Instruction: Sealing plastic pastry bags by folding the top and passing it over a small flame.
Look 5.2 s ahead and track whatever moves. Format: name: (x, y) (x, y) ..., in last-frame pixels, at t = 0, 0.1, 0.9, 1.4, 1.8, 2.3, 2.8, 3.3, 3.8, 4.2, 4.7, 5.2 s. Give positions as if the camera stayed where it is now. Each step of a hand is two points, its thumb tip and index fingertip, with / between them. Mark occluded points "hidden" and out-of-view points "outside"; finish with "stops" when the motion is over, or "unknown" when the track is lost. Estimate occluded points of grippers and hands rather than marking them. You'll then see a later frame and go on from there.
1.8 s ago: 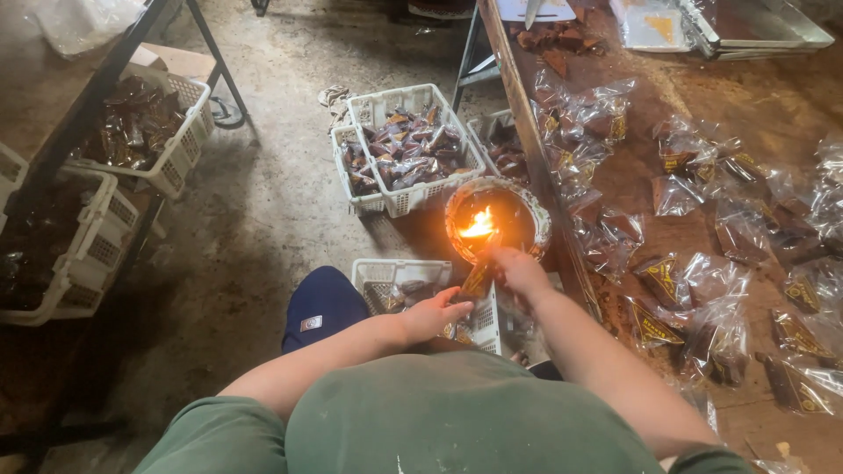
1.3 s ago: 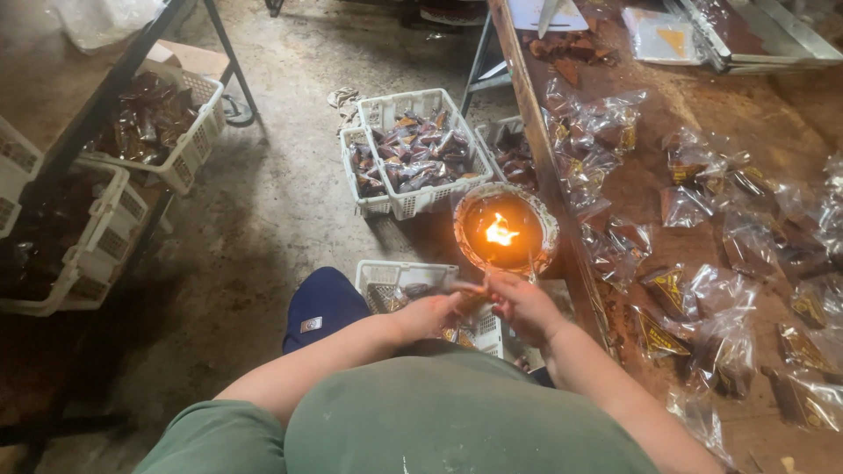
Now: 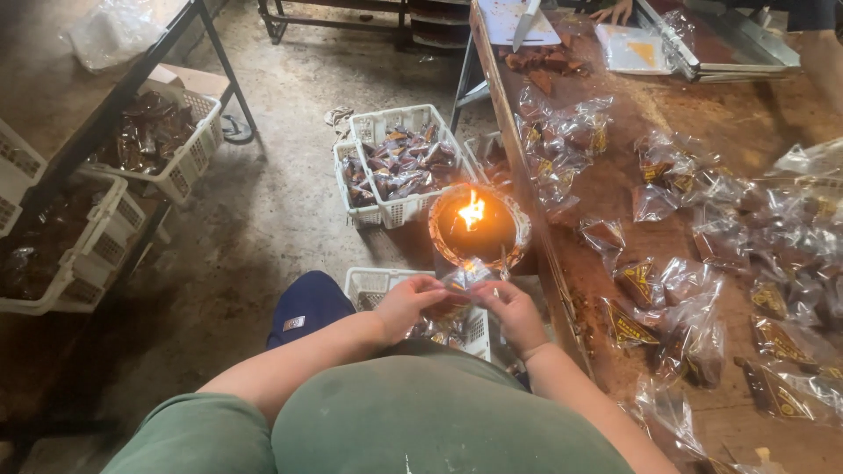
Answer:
clear bag of brown pastry: (457, 291) (452, 297) (468, 298) (472, 269) (463, 262) (471, 291) hidden hidden hidden hidden hidden hidden
small metal spoon: (504, 263) (504, 263) (504, 263) (504, 263) (504, 263) (504, 263) (505, 263) (508, 258) (514, 259) (511, 234) (524, 249) (518, 240)
left hand: (442, 292)/(441, 286) (447, 297)/(441, 283) (468, 329)/(459, 308) (469, 286)/(467, 295) (466, 262)/(468, 284) (470, 291)/(454, 264) (421, 277)/(405, 255) (345, 318)/(320, 292) (338, 302)/(317, 284) stops
right hand: (478, 292)/(475, 292) (489, 284)/(496, 267) (505, 268)/(500, 281) (531, 261)/(520, 255) (516, 266)/(506, 264) (477, 280)/(480, 303) (509, 270)/(510, 290) (515, 267)/(499, 282) (523, 267)/(512, 279) (521, 257)/(512, 270) (525, 275)/(521, 287) (527, 262)/(516, 271)

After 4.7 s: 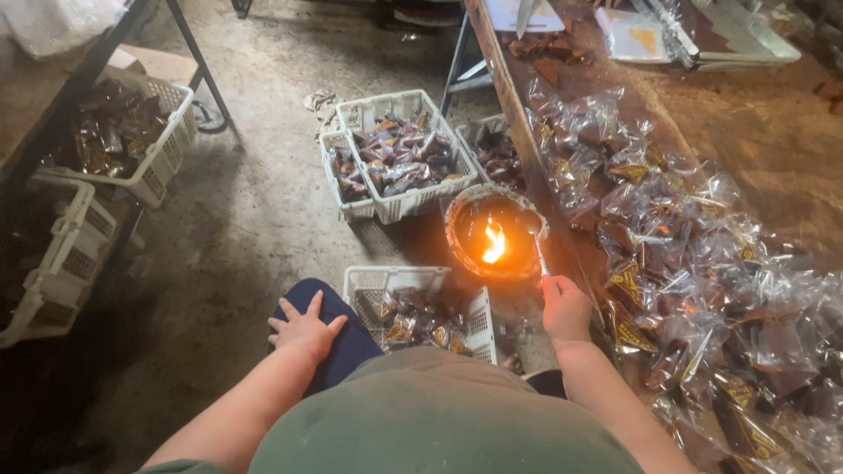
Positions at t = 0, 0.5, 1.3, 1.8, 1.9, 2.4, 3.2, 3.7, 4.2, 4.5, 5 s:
clear bag of brown pastry: hidden hidden hidden hidden hidden hidden (693, 304) (558, 278) (494, 298) (492, 306) (494, 322)
small metal spoon: (540, 253) (546, 252) (528, 276) stops
left hand: (343, 315)/(317, 294) (342, 316)/(317, 296) (343, 314)/(315, 293) (343, 313)/(315, 292) (341, 315)/(313, 294) (340, 316)/(313, 295) (345, 315)/(315, 294) (460, 298)/(444, 277) (492, 315)/(489, 296) (484, 315)/(480, 291) (486, 313)/(477, 316)
right hand: (543, 280)/(537, 291) (555, 274)/(544, 283) (530, 306)/(532, 316) (489, 371)/(489, 367) (486, 364)/(484, 360) (486, 370)/(487, 377) (669, 314)/(709, 296) (559, 281)/(565, 239) (509, 304)/(512, 268) (506, 304)/(532, 252) (531, 286)/(524, 272)

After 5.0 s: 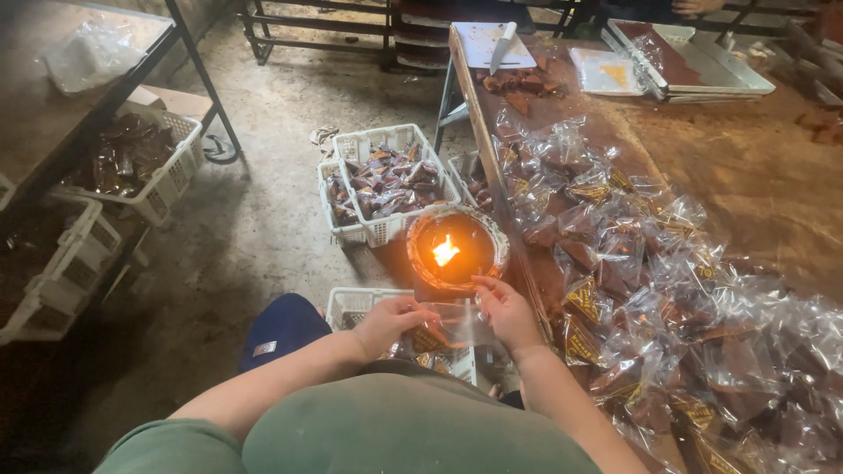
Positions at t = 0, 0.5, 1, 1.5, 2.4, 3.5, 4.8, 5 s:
clear bag of brown pastry: (445, 325) (439, 310) (456, 311) (459, 316) (452, 314) (446, 284) hidden hidden
left hand: (435, 315)/(429, 319) (427, 296)/(424, 297) (454, 343)/(443, 323) (462, 346)/(466, 331) (451, 344)/(441, 328) (448, 282)/(453, 303) (425, 319)/(418, 303) (422, 322)/(422, 311)
right hand: (482, 291)/(477, 278) (455, 307)/(461, 308) (500, 278)/(491, 282) (486, 277)/(471, 272) (476, 288)/(470, 296) (511, 279)/(501, 275) (552, 301)/(557, 287) (556, 293)/(565, 284)

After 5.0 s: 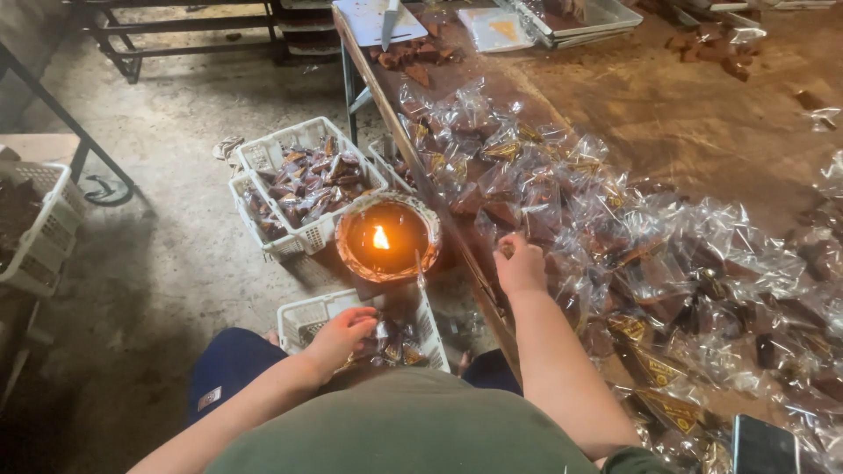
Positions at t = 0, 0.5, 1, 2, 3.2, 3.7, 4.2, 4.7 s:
clear bag of brown pastry: (507, 248) (391, 310) (379, 313) (397, 286) hidden hidden hidden hidden
clear bag of brown pastry: hidden hidden hidden hidden (462, 243) (391, 321) (393, 309) (406, 320)
left hand: (375, 322)/(373, 310) (385, 321)/(384, 309) (364, 300)/(358, 300) (393, 335)/(395, 333) (351, 297)/(384, 307) (385, 319)/(379, 313) (371, 310)/(370, 285) (415, 333)/(401, 312)
right hand: (494, 257)/(500, 246) (390, 325)/(394, 265) (399, 296)/(410, 300) (388, 255)/(393, 263) (470, 249)/(472, 270) (411, 296)/(417, 256) (415, 289)/(416, 293) (404, 295)/(399, 292)

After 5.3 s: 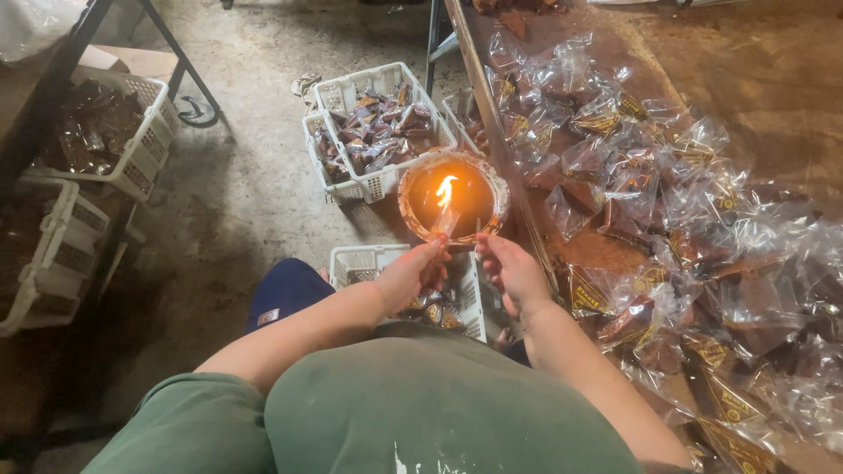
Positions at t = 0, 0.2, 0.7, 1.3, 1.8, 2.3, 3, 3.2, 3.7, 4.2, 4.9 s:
clear bag of brown pastry: (440, 240) (459, 258) (429, 301) hidden hidden hidden hidden hidden hidden hidden hidden
clear bag of brown pastry: (569, 211) (569, 211) (569, 211) (569, 211) (569, 210) (436, 271) (443, 296) (447, 274) (445, 285) (445, 290) (450, 269)
left hand: (439, 239)/(450, 258) (459, 279)/(456, 275) (430, 290)/(425, 258) (419, 278)/(417, 270) (423, 274)/(424, 263) (430, 279)/(425, 266) (436, 280)/(440, 278) (428, 270)/(426, 261) (430, 273)/(428, 271) (449, 308)/(447, 283) (447, 292)/(449, 294)
right hand: (494, 236)/(484, 237) (473, 250)/(471, 253) (455, 259)/(456, 261) (551, 222)/(569, 213) (586, 211)/(590, 196) (454, 274)/(458, 270) (453, 267)/(439, 262) (468, 256)/(468, 280) (461, 265)/(450, 248) (455, 264)/(457, 267) (487, 247)/(475, 233)

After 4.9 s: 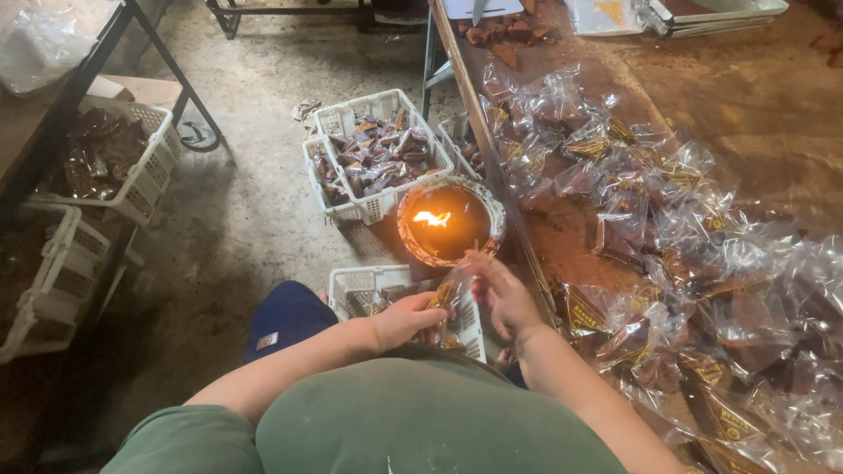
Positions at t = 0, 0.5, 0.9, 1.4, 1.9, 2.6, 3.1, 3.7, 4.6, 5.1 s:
clear bag of brown pastry: (449, 291) (434, 259) (455, 278) (429, 324) hidden hidden hidden hidden hidden hidden
clear bag of brown pastry: (586, 311) (586, 311) (586, 311) (586, 311) (565, 300) (447, 316) (444, 310) (453, 284) (438, 299) (411, 319)
left hand: (446, 314)/(448, 316) (430, 269)/(441, 279) (450, 296)/(454, 302) (439, 309)/(439, 306) (427, 305)/(427, 294) (438, 313)/(440, 310) (430, 303)/(434, 281) (447, 304)/(441, 308) (434, 300)/(421, 269) (413, 298)/(391, 276)
right hand: (485, 269)/(473, 255) (505, 255)/(495, 252) (463, 272)/(459, 278) (469, 288)/(470, 297) (561, 276)/(572, 268) (457, 296)/(484, 246) (459, 290)/(458, 295) (502, 258)/(494, 251) (456, 286)/(459, 295) (596, 252)/(618, 241)

